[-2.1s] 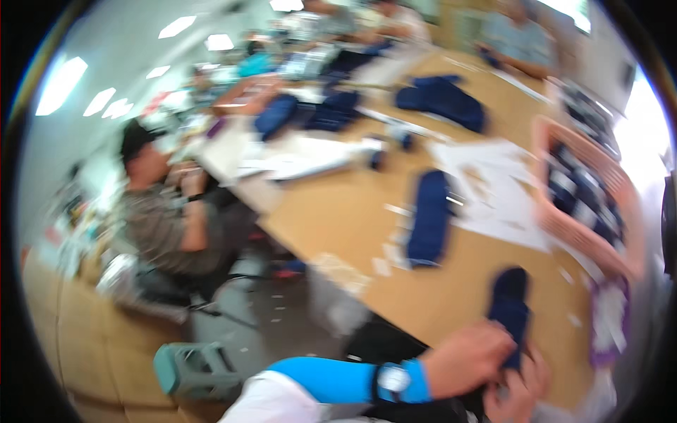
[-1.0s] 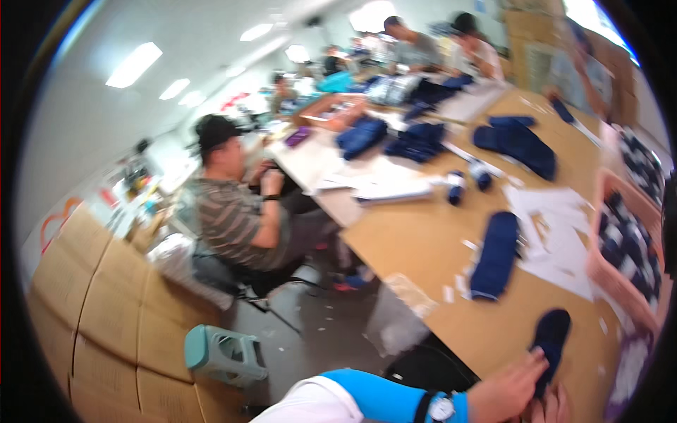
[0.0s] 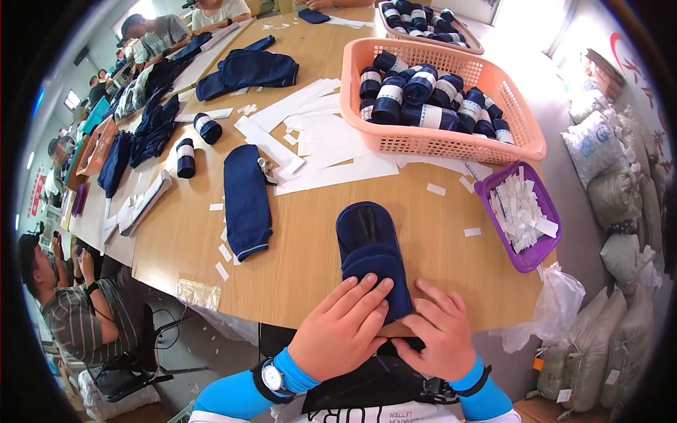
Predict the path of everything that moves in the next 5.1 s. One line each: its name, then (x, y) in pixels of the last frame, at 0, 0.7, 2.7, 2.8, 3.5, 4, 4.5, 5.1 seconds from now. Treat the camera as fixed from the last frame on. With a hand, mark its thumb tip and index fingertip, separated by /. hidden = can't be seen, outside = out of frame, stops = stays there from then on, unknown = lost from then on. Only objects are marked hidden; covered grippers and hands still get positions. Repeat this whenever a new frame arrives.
navy sock pair: (372, 259) (380, 282) (388, 282) (390, 281) (390, 288) (387, 287) (381, 299) (374, 300)
left hand: (379, 335)/(384, 310) (374, 339)/(391, 326) (372, 311)/(378, 289) (372, 310)/(380, 288) (373, 315)/(379, 288) (370, 306)/(377, 282) (368, 309)/(367, 295) (370, 301)/(364, 277)
right hand: (403, 340)/(405, 322) (401, 338)/(401, 326) (398, 268)/(410, 265) (399, 260)/(408, 249) (389, 262)/(387, 260) (387, 270)/(382, 270) (394, 306)/(383, 291) (376, 305)/(377, 282)

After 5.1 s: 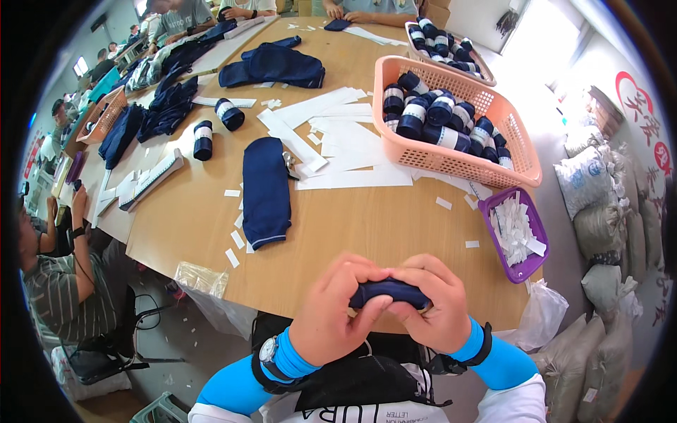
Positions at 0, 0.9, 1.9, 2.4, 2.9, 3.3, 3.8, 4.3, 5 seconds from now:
navy sock pair: (389, 294) (455, 165) (480, 61) (501, 66) (509, 69) (512, 67) (512, 65) (497, 62) (494, 51)
white paper band with blue trim: hidden (369, 225) (410, 109) (432, 72) (472, 119) (511, 110) (485, 105) (487, 93) (464, 78)
left hand: (386, 294)/(383, 271) (390, 285)/(395, 235) (448, 54)/(444, 85) (455, 77)/(447, 60) (454, 97)/(475, 114) (486, 92)/(498, 85) (489, 109)/(475, 84) (499, 105)/(430, 17) (495, 94)/outside
right hand: (389, 299)/(394, 278) (476, 156)/(459, 165) (505, 51)/(476, 54) (527, 59)/(502, 62) (534, 62)/(513, 64) (535, 60)/(517, 56) (533, 63)/(524, 58) (527, 67)/(508, 57) (521, 70)/(509, 45)

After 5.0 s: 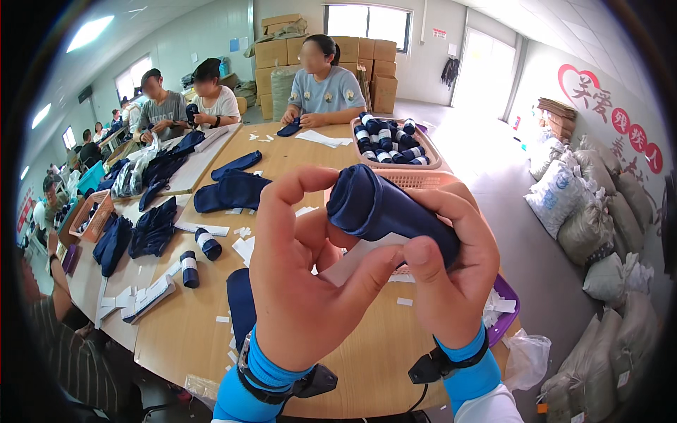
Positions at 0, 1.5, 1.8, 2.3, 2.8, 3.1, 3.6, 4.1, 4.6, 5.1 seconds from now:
navy sock pair: (391, 215) (383, 273) (363, 287) (372, 258) (367, 250) (375, 241) (395, 245) (399, 243) (406, 245) (406, 243)
white paper band with blue trim: (365, 255) hidden (363, 175) (355, 145) (386, 192) (357, 267) (366, 288) (374, 281) (376, 281) (393, 284)
left hand: (398, 251)/(327, 171) (379, 240)/(343, 248) (361, 241)/(368, 250) (373, 309)/(381, 225) (375, 275)/(376, 221) (373, 258)/(373, 211) (385, 272)/(388, 242) (393, 277)/(404, 250) (401, 291)/(403, 253) (396, 272)/(411, 238)
right hand: (407, 241)/(409, 194) (413, 305)/(418, 251) (355, 316)/(371, 265) (365, 284)/(380, 236) (375, 268)/(391, 219) (374, 264)/(403, 198) (382, 271)/(400, 216) (392, 265)/(407, 211) (406, 265)/(404, 220) (390, 270)/(413, 217)

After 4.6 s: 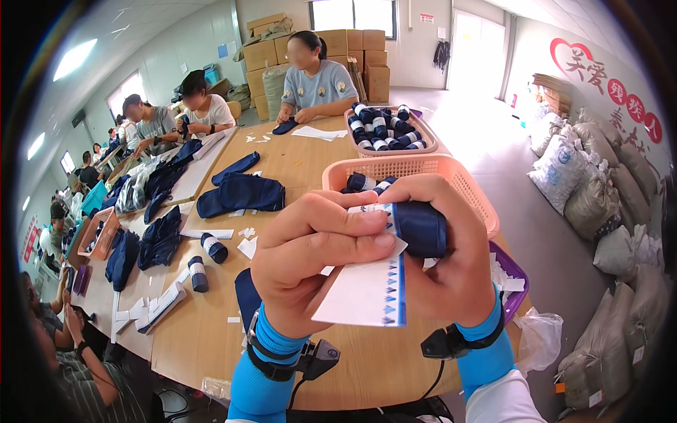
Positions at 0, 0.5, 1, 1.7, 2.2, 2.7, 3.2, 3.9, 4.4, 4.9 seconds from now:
navy sock pair: (396, 231) (395, 228) (385, 246) (391, 251) (401, 247) (395, 249) (401, 268) (409, 270) (405, 259) (392, 266)
white paper band with blue trim: (368, 269) (386, 270) (384, 267) (390, 260) (395, 258) (393, 251) (402, 268) (412, 270) (406, 259) (384, 263)
small white adhesive backing strip: hidden hidden (353, 266) (356, 283) (344, 286) (368, 283) (370, 290) (383, 298) (264, 225) hidden
left hand: (395, 277)/(391, 238) (389, 259)/(398, 222) (372, 272)/(371, 243) (363, 273)/(370, 263) (350, 270)/(364, 266) (375, 267)/(379, 248) (378, 280)/(381, 263) (391, 293)/(383, 269) (307, 228)/(302, 218) (348, 263)/(354, 233)
right hand: (399, 251)/(391, 205) (382, 257)/(401, 202) (378, 279)/(398, 212) (380, 288)/(406, 219) (388, 284)/(408, 217) (381, 299)/(410, 225) (376, 320)/(399, 229) (383, 312)/(407, 237) (394, 294)/(411, 226) (384, 294)/(397, 241)

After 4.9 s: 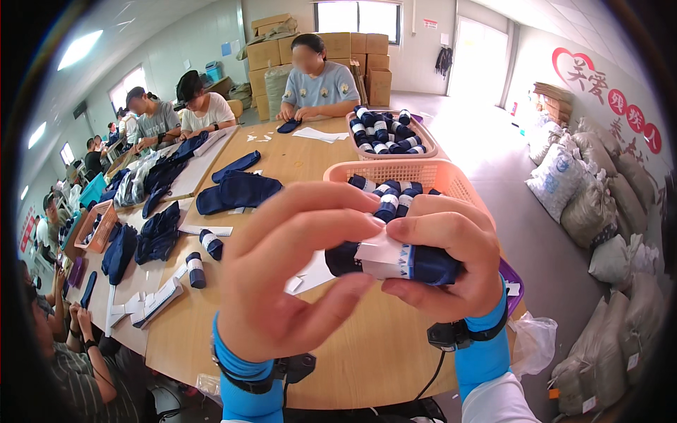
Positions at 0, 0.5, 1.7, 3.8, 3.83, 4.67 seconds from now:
navy sock pair: (394, 261) (402, 257) (394, 265) (506, 148) (490, 155) (522, 168)
white paper band with blue trim: (386, 258) (406, 256) (391, 265) (515, 155) (499, 162) (531, 173)
left hand: (351, 257)/(358, 228) (383, 271)/(387, 258) (375, 272)/(376, 245) (390, 217)/(383, 201) (381, 216)/(379, 197) (454, 281)/(484, 248)
right hand: (384, 289)/(399, 237) (385, 286)/(401, 235) (375, 295)/(389, 238) (499, 177)/(499, 153) (507, 168)/(509, 145) (550, 165)/(535, 146)

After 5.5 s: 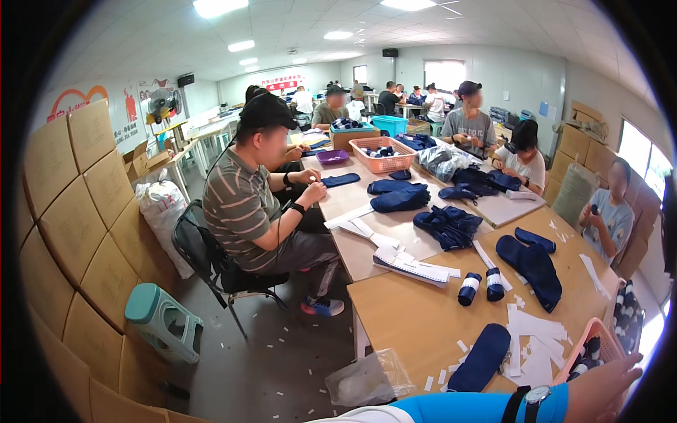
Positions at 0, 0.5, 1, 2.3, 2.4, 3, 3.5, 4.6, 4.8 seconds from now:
navy sock pair: (480, 361) (480, 361) (480, 361) (483, 360) (481, 360) (480, 359) (550, 379) (494, 415) (498, 417)
right hand: (613, 377)/(623, 355) (584, 422)/(601, 399) outside/(575, 413) (468, 412)/(477, 389) (465, 407)/(475, 384) (464, 402)/(471, 387) (499, 392)/(538, 365) outside outside

